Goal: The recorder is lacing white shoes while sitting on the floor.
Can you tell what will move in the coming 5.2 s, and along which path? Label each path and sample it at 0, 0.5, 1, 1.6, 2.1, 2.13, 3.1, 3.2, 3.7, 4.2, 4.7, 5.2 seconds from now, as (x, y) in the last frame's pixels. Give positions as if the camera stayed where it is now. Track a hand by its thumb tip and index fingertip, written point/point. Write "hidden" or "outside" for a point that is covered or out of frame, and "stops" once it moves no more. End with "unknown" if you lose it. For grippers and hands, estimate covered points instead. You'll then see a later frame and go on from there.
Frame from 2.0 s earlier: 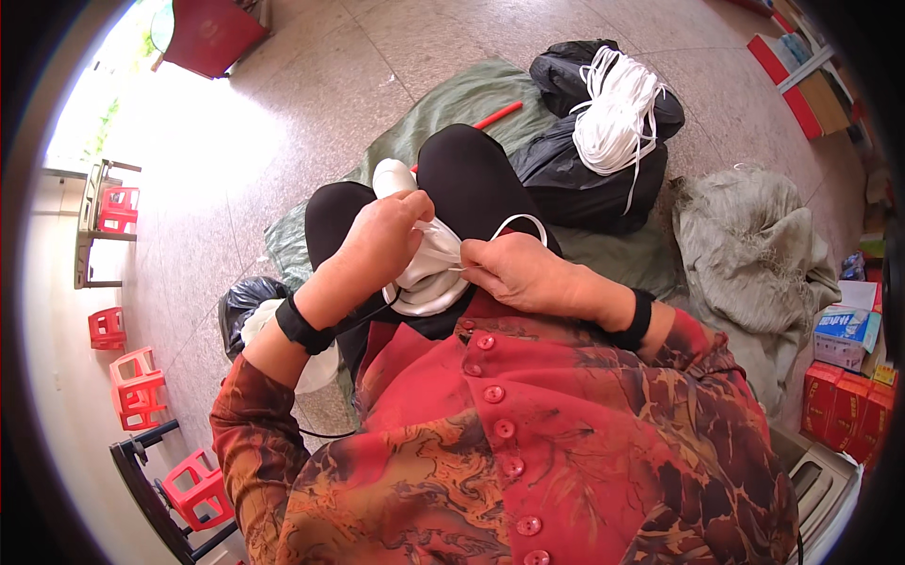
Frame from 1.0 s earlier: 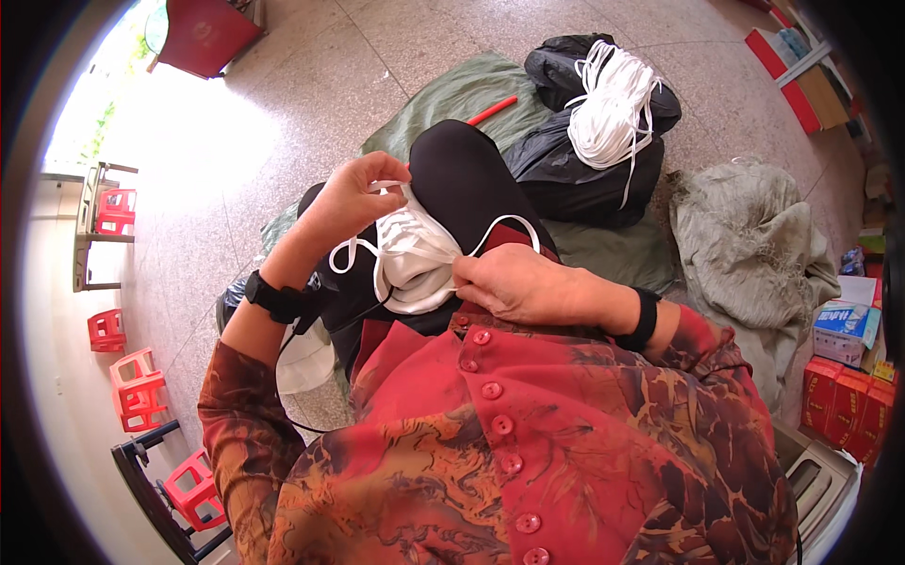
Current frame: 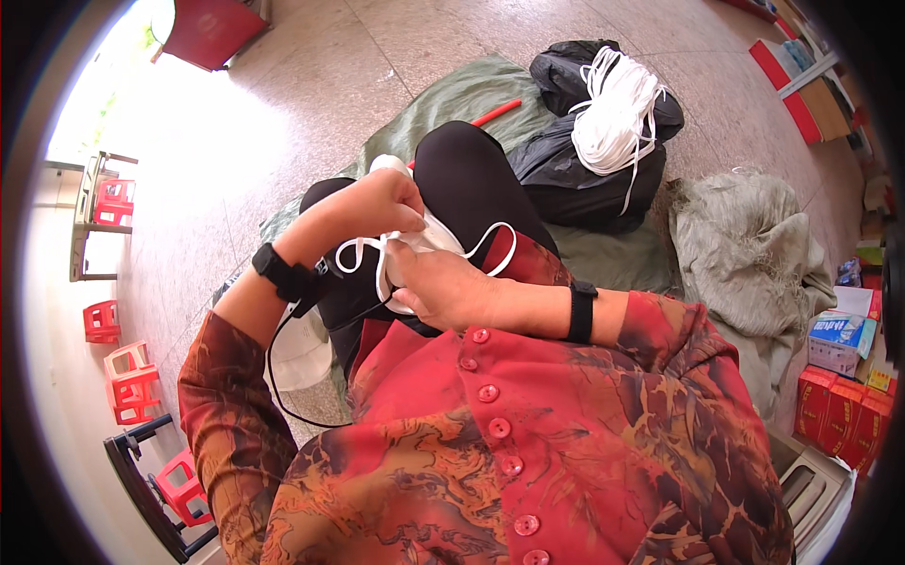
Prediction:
white shoe upper: (417, 243) (416, 236) (412, 242) (412, 242) (412, 242) (412, 242) (404, 242) (405, 242) (407, 236) (394, 252) stops
white shoelace: (424, 240) (419, 239) (411, 240) (409, 239) (406, 237) (406, 237) (408, 237) (409, 238) (409, 235) (352, 253) (393, 236) (408, 247)
left hand: (416, 222)/(415, 219) (422, 190)/(433, 199) (245, 230)/(242, 262) (362, 283)/(366, 282) (370, 263)/(370, 253) (370, 264)/(370, 253) (380, 262)/(382, 259) (383, 263)/(383, 258) (396, 274)/(400, 256) (323, 263)/(306, 240) (342, 245)/(358, 271) (389, 219)/(395, 224)
right hand: (400, 295)/(397, 253) (369, 305)/(388, 302) (543, 112)/(534, 103) (447, 231)/(442, 229) (441, 229)/(439, 224) (440, 231)/(437, 226) (440, 251)/(446, 230) (445, 248)/(451, 231) (442, 247)/(430, 238) (383, 283)/(384, 274) (393, 184)/(413, 209) (569, 223)/(590, 250)

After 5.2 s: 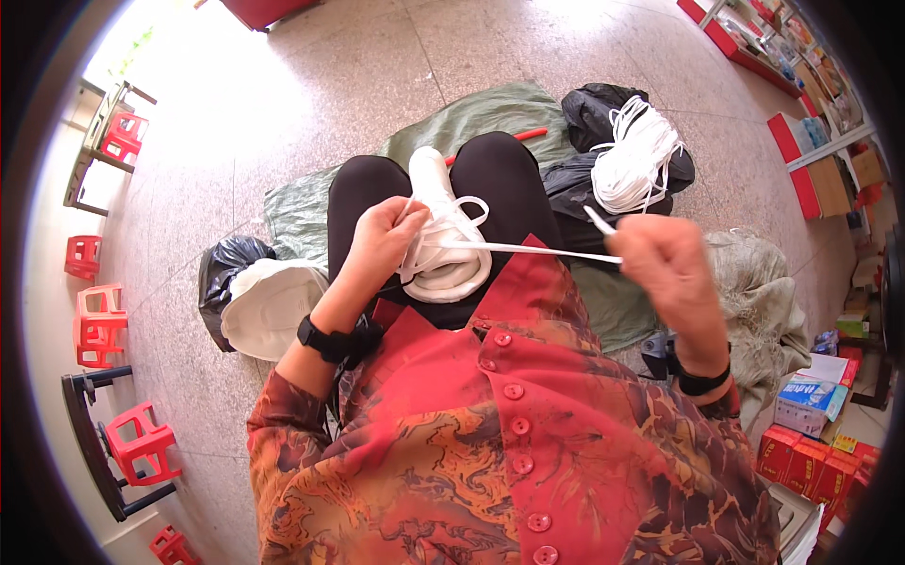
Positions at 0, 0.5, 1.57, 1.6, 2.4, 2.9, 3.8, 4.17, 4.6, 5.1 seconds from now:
white shoelace: (448, 236) (439, 215) (488, 216) (487, 217) (442, 229) (440, 236) (433, 240) (437, 236) (438, 230) (462, 223)
left hand: (423, 209)/(426, 215) (420, 187)/(431, 186) (383, 235)/(385, 227) (403, 240)/(404, 219) (273, 224)/(279, 260) (307, 238)/(320, 257) (396, 257)/(399, 248) (398, 256)/(406, 253) (412, 266)/(415, 246) (452, 288)/(459, 283)
right hand: (614, 239)/(624, 266) (438, 281)/(427, 264) (633, 93)/(623, 119) (618, 80)/(609, 113) (538, 190)/(526, 169) (482, 233)/(481, 233) (468, 247)/(468, 240) (482, 246)/(481, 243) (481, 242)/(480, 237) (485, 249)/(478, 232)

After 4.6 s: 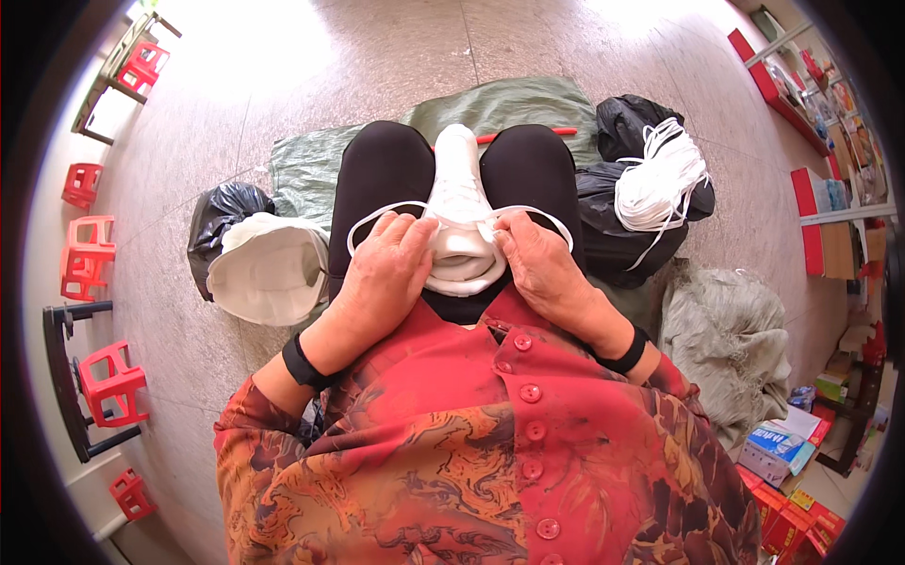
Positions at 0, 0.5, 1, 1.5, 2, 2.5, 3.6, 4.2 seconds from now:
white shoe upper: (460, 216) (470, 208) (466, 208) (482, 222) (470, 219) (473, 226) (464, 146) (482, 224)
white shoelace: (462, 216) (502, 216) (494, 223) (497, 245) (492, 267) (520, 259) (393, 250) (521, 167)
left hand: (428, 250)/(436, 229) (466, 282)/(475, 278) (473, 245)/(479, 240) (550, 374)/(552, 372) (440, 229)/(431, 227) (471, 217)/(469, 209) (500, 202)/(489, 187) (441, 239)/(433, 237)
right hand: (504, 238)/(504, 232) (507, 245)/(504, 227) (511, 268)/(502, 229) (491, 326)/(473, 293) (507, 305)/(525, 314) (589, 267)/(601, 298) (411, 318)/(429, 318) (549, 155)/(559, 172)

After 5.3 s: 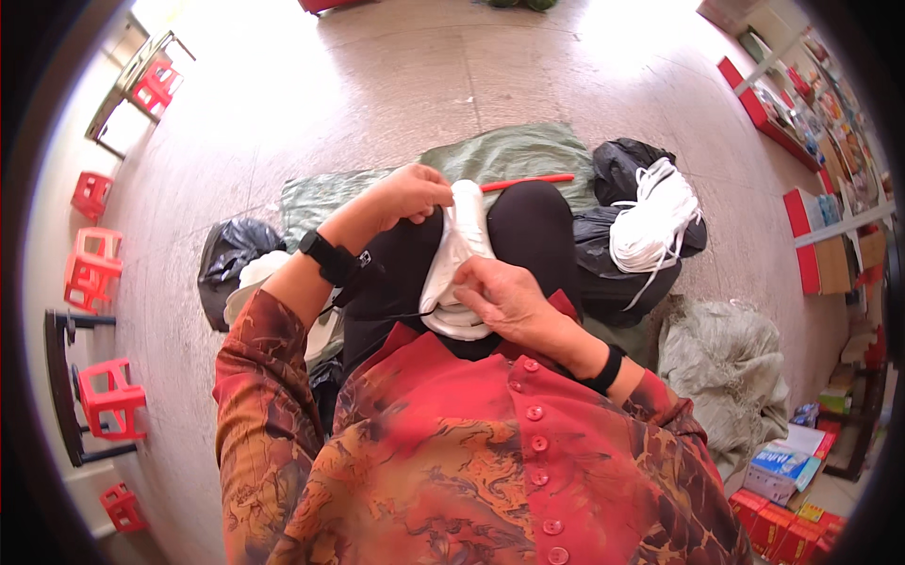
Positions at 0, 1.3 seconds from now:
white shoelace: (458, 237) (471, 253)
white shoe upper: (259, 290) (399, 252)
left hand: (449, 192)/(445, 196) (349, 267)/(343, 266)
right hand: (465, 291)/(466, 282) (407, 327)/(385, 304)

